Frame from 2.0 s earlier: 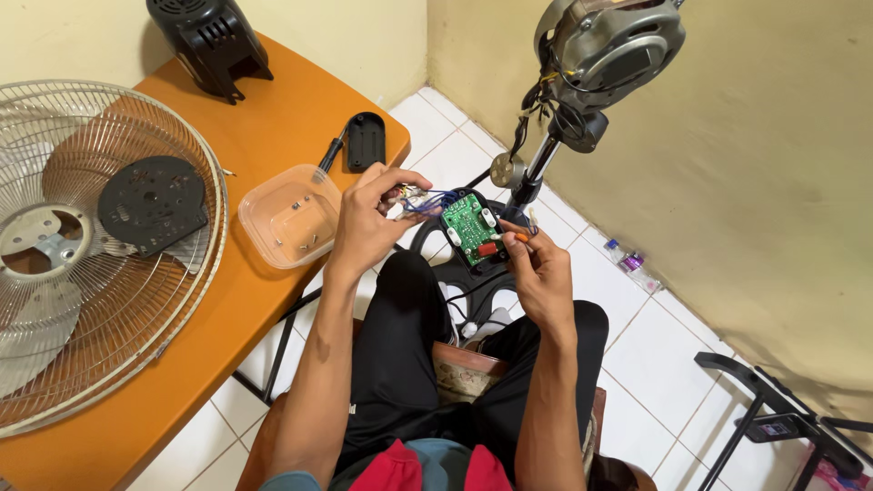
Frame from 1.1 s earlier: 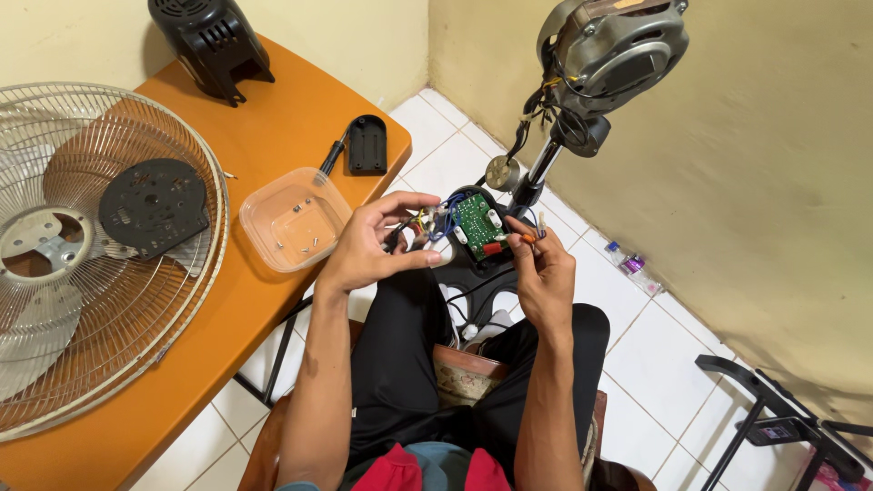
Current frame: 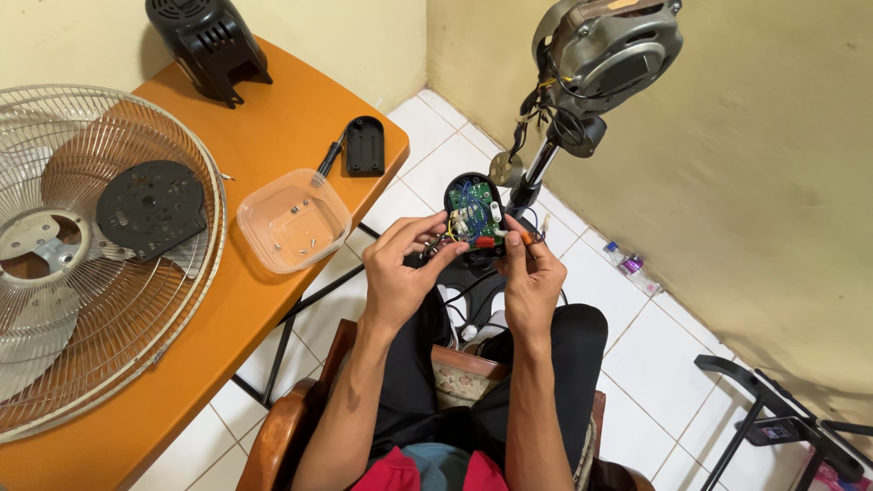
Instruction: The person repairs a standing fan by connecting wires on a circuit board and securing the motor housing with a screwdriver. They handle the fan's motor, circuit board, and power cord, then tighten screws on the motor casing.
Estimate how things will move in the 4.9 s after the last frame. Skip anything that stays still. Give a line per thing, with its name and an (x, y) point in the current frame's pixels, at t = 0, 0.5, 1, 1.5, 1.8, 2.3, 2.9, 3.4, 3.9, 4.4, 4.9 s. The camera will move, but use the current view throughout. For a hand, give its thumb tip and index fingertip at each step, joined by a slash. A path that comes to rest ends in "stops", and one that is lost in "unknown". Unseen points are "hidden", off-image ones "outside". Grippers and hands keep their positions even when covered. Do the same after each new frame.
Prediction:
black motor cable with wire bundle: (514, 149) (512, 148) (514, 151) (515, 145) (489, 171) (484, 181) (514, 150) (506, 153) (493, 178) (475, 172) (481, 182)
left hand: (462, 246)/(445, 211) (454, 232)/(451, 206) (456, 240)/(448, 211) (454, 235)/(457, 212) (451, 235)/(453, 215) (455, 241)/(437, 189) (447, 245)/(431, 187) (427, 226)/(421, 210) (439, 234)/(450, 213) (438, 232)/(432, 214) (430, 216)/(432, 194)
right hand: (513, 233)/(507, 218) (503, 236)/(496, 223) (505, 236)/(500, 222) (506, 239)/(502, 223) (507, 240)/(500, 225) (500, 244)/(495, 226) (500, 240)/(495, 222) (507, 237)/(501, 222) (508, 239)/(503, 225) (505, 245)/(499, 228) (499, 240)/(488, 224)

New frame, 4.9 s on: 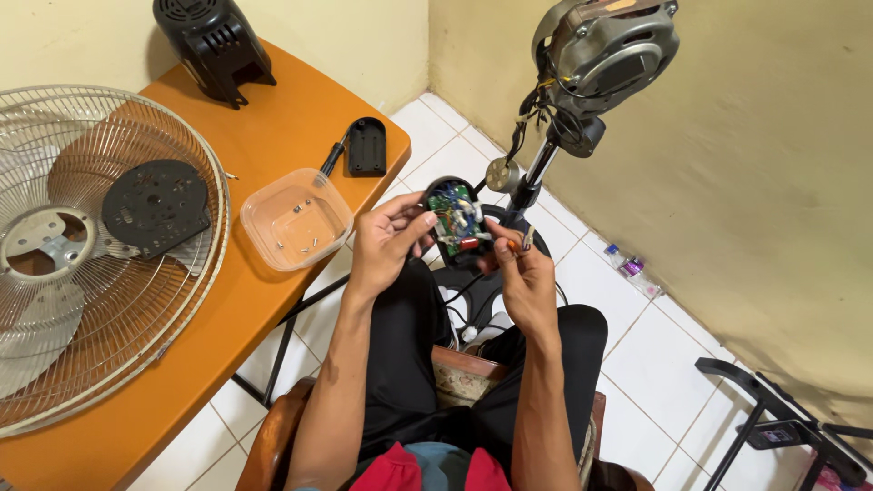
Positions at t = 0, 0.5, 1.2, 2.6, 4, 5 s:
black switch box with green circuit board: (457, 220) (435, 207) (445, 220) (442, 209) (437, 214) (435, 217)
black power cord with plug: (468, 286) (462, 282) (463, 285) (447, 286) (444, 294) (452, 286)
left hand: (431, 217)/(433, 195) (406, 201)/(412, 191) (421, 214)/(426, 198) (426, 208)/(431, 191) (419, 209)/(441, 188) (413, 207)/(437, 196)
right hand: (499, 242)/(488, 226) (488, 251)/(488, 226) (473, 245)/(481, 227) (455, 241)/(450, 209) (428, 239)/(446, 207) (454, 230)/(463, 214)

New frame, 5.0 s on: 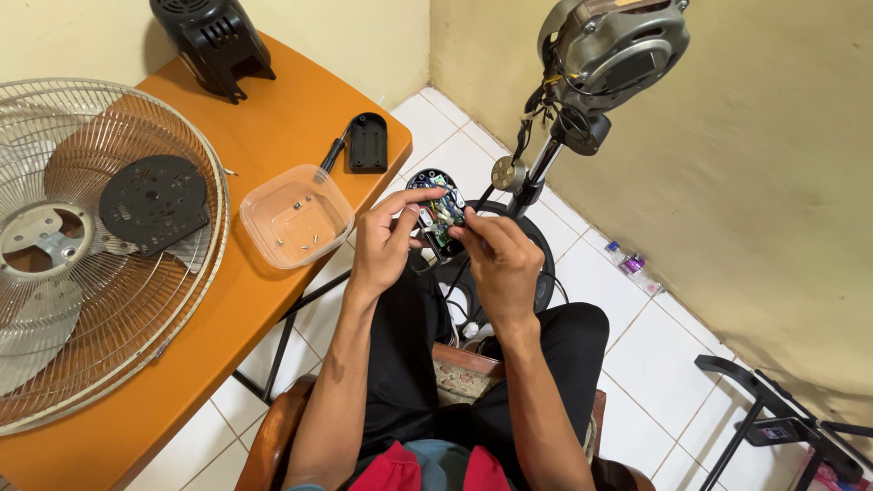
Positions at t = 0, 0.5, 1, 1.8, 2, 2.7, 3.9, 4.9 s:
black switch box with green circuit board: (438, 213) (446, 211) (489, 224) (559, 242) (571, 248) (614, 259) (644, 281) (627, 278)
black power cord with plug: (454, 282) (460, 281) (488, 290) (534, 308) (542, 310) (565, 323) (583, 335) (577, 334)
black motor cable with wire bundle: (486, 195) (486, 191) (522, 137) (528, 147) (511, 194) (523, 204) (535, 214) (530, 216)
left hand: (416, 202)/(440, 192) (451, 227)/(452, 193) (489, 246)/(495, 208) (549, 259)/(559, 205) (567, 264)/(587, 227) (605, 273)/(620, 253) (639, 292)/(662, 277) (639, 290)/(648, 240)
right hand: (457, 226)/(466, 210) (472, 230)/(467, 208) (517, 250)/(514, 236) (572, 274)/(596, 228) (585, 288)/(593, 234) (622, 290)/(634, 255) (643, 302)/(647, 285) (626, 300)/(637, 282)

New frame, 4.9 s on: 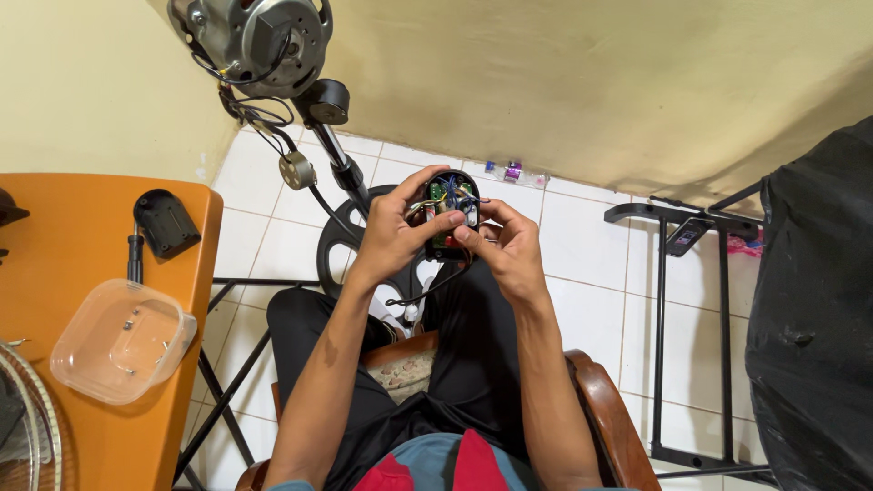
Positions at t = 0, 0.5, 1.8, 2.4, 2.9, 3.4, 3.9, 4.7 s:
black switch box with green circuit board: (449, 213) (387, 213) (165, 266) (207, 274) (168, 293) (84, 350) (138, 312) (158, 294)
black power cord with plug: (438, 285) (400, 288) (318, 124) (302, 131) (313, 166) (246, 225) (305, 188) (349, 223)
black motor cable with wire bundle: (327, 209) (299, 196) (252, 232) (258, 228) (246, 245) (210, 256) (231, 239) (242, 229)
left hand: (459, 219)/(446, 170) (395, 221)/(375, 165) (165, 252)/(122, 229) (218, 265)/(181, 235) (164, 278)/(147, 267) (61, 344)/(35, 341) (120, 309)/(98, 303) (163, 283)/(140, 275)
right hand: (460, 232)/(464, 210) (408, 265)/(398, 228) (359, 201)/(351, 214) (334, 195)/(320, 202) (314, 203)/(312, 190) (275, 227)/(270, 244) (332, 210)/(332, 211) (382, 227)/(361, 204)

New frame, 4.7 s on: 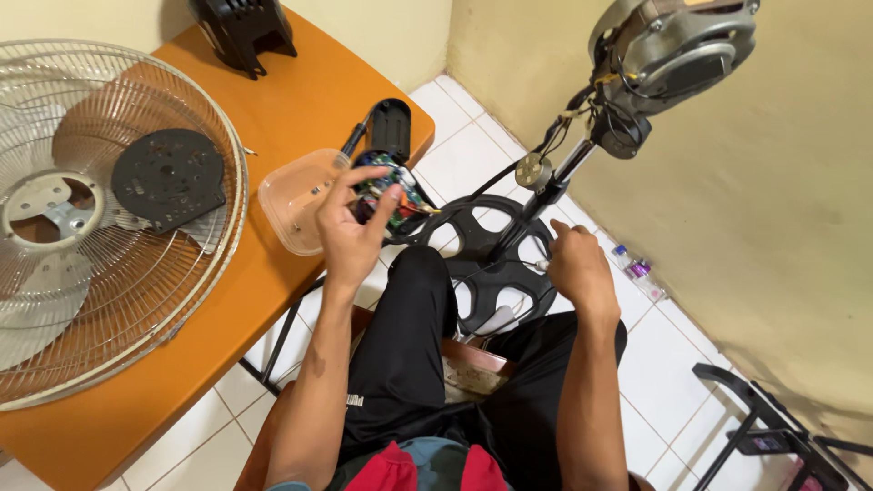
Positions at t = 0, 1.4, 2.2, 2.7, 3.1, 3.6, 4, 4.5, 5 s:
black switch box with green circuit board: (387, 195) (355, 41) (282, 46) (279, 53) (288, 49) (313, 38) (320, 36) outside (364, 7)
black power cord with plug: (529, 226) hidden (383, 103) (376, 103) (397, 121) (423, 128) (430, 122) (449, 116) (438, 116)
black motor cable with wire bundle: (484, 187) (493, 120) (474, 116) (471, 120) (472, 121) (427, 126) (425, 119) (433, 105) (449, 121)
left hand: (397, 189)/(385, 171) (355, 48)/outside (281, 78)/(247, 52) (279, 90)/(246, 74) (260, 76)/(240, 22) (229, 66)/(237, 52) (216, 56)/(227, 35) (268, 6)/outside (303, 29)/(298, 34)
right hand: (556, 249)/(551, 218) (370, 96)/(391, 40) (323, 62)/(302, 12) (318, 64)/(301, 20) (323, 78)/(309, 16) (349, 71)/(336, 11) (357, 64)/(344, 13) (386, 27)/outside (380, 35)/outside

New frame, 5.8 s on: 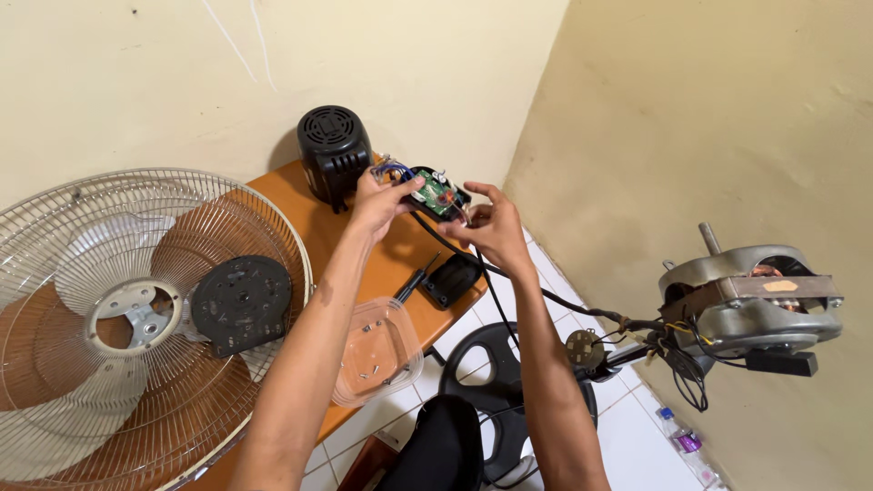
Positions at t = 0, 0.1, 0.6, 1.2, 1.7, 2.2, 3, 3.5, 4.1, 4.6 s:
black switch box with green circuit board: (436, 194) (434, 196) (427, 197) (416, 215) (405, 218) (381, 242) (394, 255) (389, 254) (389, 238) (409, 237)
black plastic switch box cover: (452, 278) (452, 278) (452, 278) (452, 278) (452, 278) (452, 278) (446, 274) (463, 246) (486, 194) (452, 225)
black power cord with plug: (496, 303) (501, 300) (497, 293) (481, 302) (468, 300) (477, 310) (468, 305) stops
black motor cable with wire bundle: (551, 295) (558, 299) (562, 304) (553, 306) (541, 289) (542, 283) (549, 290) (553, 292) (555, 214) (546, 284)
left hand: (420, 178)/(397, 163) (418, 179)/(396, 164) (415, 178)/(393, 156) (403, 197)/(390, 176) (422, 226)/(406, 196) (406, 244)/(363, 209) (395, 261)/(411, 240) (394, 284)/(396, 255) (377, 268)/(403, 250) (418, 259)/(410, 239)
right hand: (445, 229)/(465, 191) (452, 238)/(471, 196) (472, 210)/(470, 214) (450, 227)/(451, 225) (429, 240)/(438, 243) (460, 266)/(452, 257) (460, 259)/(459, 250) (479, 234)/(483, 244) (497, 197)/(491, 199) (464, 219)/(466, 218)

